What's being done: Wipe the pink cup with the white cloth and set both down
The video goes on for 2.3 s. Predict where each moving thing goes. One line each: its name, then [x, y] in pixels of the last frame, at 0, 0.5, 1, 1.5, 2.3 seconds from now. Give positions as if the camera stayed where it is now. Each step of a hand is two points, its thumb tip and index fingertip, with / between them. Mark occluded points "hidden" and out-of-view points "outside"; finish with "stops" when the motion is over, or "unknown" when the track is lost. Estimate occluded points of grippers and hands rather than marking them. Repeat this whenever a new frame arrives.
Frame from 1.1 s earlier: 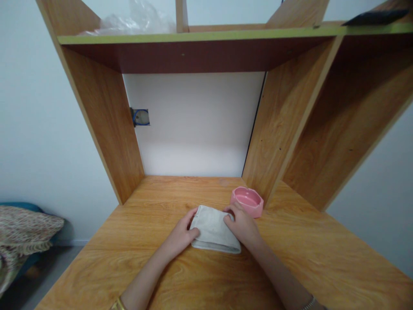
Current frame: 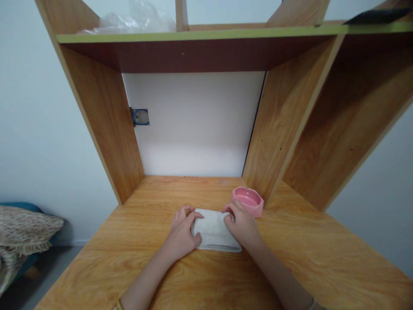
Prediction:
folded white cloth: [216, 231] [214, 232] [238, 232] [263, 232] [264, 232]
left hand: [196, 235]/[202, 215] [189, 221]/[194, 221] [188, 222]/[193, 222] [191, 226]/[197, 224] [197, 228]/[199, 215]

